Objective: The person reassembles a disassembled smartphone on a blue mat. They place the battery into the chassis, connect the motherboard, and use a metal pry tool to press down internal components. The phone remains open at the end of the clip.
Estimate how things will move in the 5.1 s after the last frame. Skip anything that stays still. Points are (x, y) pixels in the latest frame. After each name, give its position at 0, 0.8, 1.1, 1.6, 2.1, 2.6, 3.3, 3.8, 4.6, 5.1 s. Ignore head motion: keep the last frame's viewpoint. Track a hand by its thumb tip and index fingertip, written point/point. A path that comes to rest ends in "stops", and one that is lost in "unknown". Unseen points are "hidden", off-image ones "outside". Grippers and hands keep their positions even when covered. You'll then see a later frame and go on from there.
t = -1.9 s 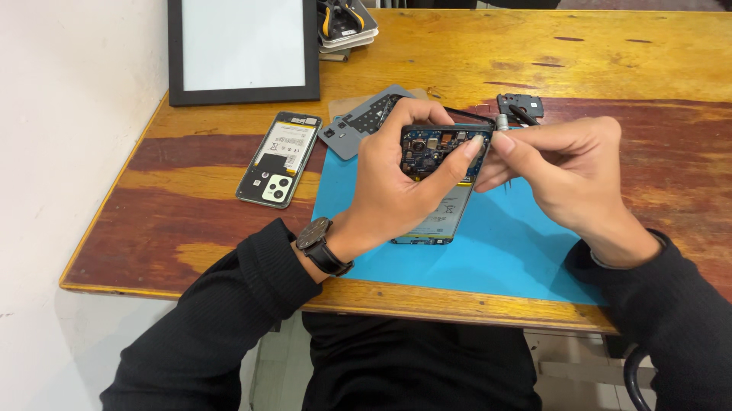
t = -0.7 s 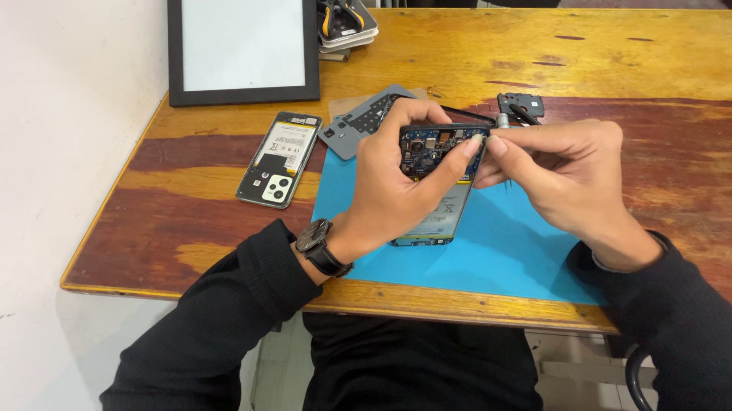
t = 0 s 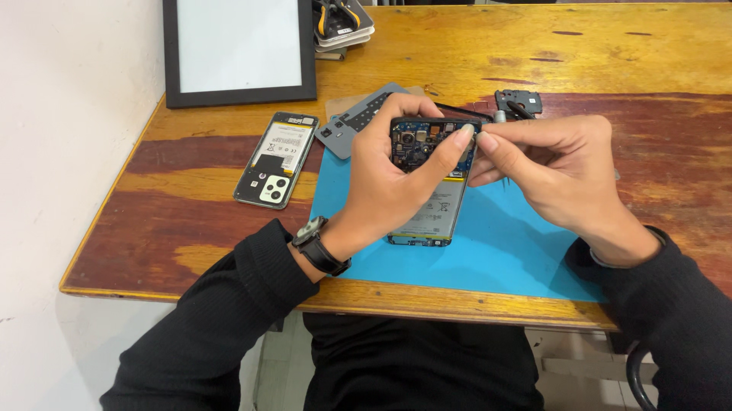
left hand: (464, 141)/(441, 121) (467, 138)/(435, 128) (469, 136)/(437, 128) (465, 138)/(437, 125) (469, 144)/(441, 127) (470, 146)/(443, 131) (472, 145)/(447, 118) (468, 141)/(444, 118) (469, 140)/(442, 114) (464, 151)/(451, 102)
right hand: (488, 137)/(473, 132) (486, 142)/(475, 130) (487, 140)/(476, 130) (489, 140)/(478, 132) (494, 140)/(480, 138) (501, 133)/(487, 139) (500, 129)/(486, 137) stops

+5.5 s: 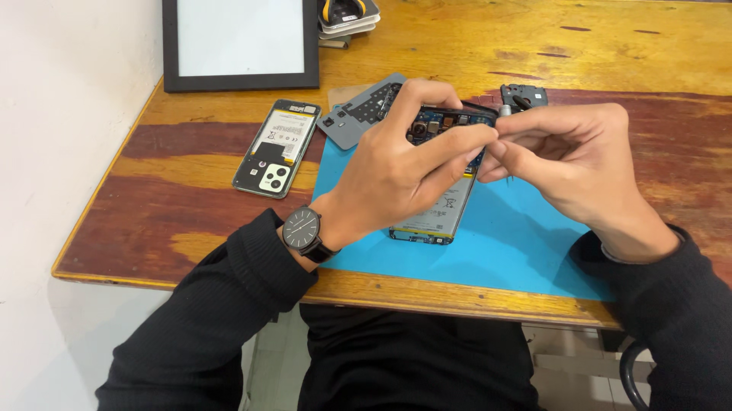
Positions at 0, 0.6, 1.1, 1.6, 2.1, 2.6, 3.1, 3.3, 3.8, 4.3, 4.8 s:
left hand: (469, 153)/(487, 131) (474, 150)/(486, 125) (476, 147)/(489, 122) (480, 132)/(475, 104) (481, 130)/(473, 109) (483, 130)/(475, 109) stops
right hand: (501, 145)/(490, 130) (500, 143)/(489, 128) (503, 132)/(489, 124) (504, 129)/(490, 127) (502, 132)/(490, 126) (503, 130)/(490, 126) stops

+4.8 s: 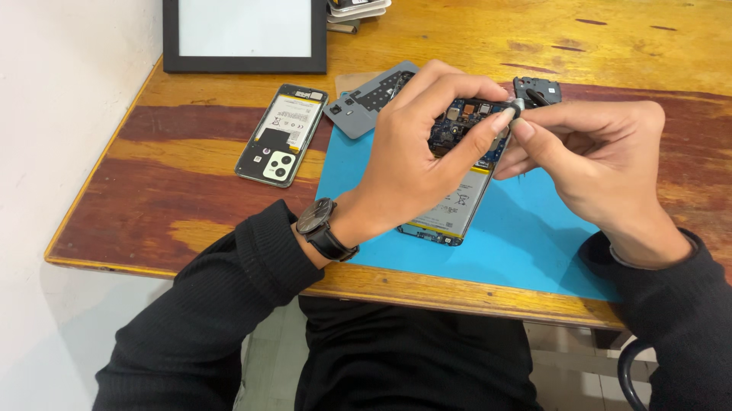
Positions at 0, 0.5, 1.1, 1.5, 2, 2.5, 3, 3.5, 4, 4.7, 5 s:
opened smartphone with exposed motherboard and battery: (455, 170) (450, 171) (453, 173) (457, 170) (459, 170) (457, 169) (452, 163) (402, 174) (391, 208) (437, 222) (437, 222)
black phone midframe: (514, 94) (514, 94) (514, 94) (514, 94) (514, 94) (514, 94) (514, 94) (514, 94) (514, 94) (459, 110) (448, 116)
silver precision screwdriver: (519, 105) (519, 105) (519, 105) (519, 105) (519, 105) (519, 105) (519, 105) (519, 105) (519, 105) (529, 120) (530, 103)
left hand: (503, 121)/(496, 101) (496, 124)/(488, 105) (500, 127)/(493, 106) (494, 122)/(489, 95) (492, 120)/(485, 94) (489, 116)/(482, 92) (475, 114)/(469, 86) (393, 118)/(380, 107) (362, 151)/(336, 165) (400, 110)/(395, 75) (399, 121)/(407, 69)
right hand: (522, 121)/(508, 120) (517, 124)/(504, 121) (523, 122)/(510, 124) (517, 121)/(501, 120) (507, 125)/(492, 120) (504, 124)/(488, 116) (490, 127)/(472, 117) (397, 232)/(419, 139) (426, 251)/(401, 178) (492, 129)/(492, 115) (504, 106)/(504, 98)

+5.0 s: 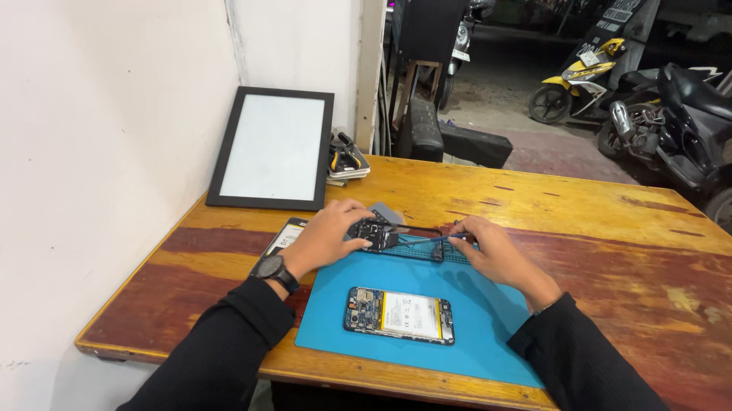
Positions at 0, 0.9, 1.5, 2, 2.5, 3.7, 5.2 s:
opened smartphone with exposed motherboard and battery: (399, 315) (399, 315) (399, 315) (399, 315) (398, 319) (404, 315) (411, 237)
black phone midframe: (398, 240) (397, 232) (412, 266) (403, 292) (397, 317) (405, 315) (415, 238)
silver precision screwdriver: (461, 237) (471, 257) (471, 257) (471, 257) (471, 257) (471, 257) hidden
left hand: (374, 246)/(380, 213) (392, 243)/(386, 223) (389, 236)/(370, 258) (385, 270)/(371, 289) (370, 301)/(358, 299) (379, 303)/(375, 284) (369, 213)/(385, 223)
right hand: (447, 239)/(447, 234) (479, 244)/(482, 244) (431, 298)/(421, 235) (433, 323)/(421, 272) (435, 358)/(425, 299) (439, 353)/(431, 297) (454, 234)/(452, 207)

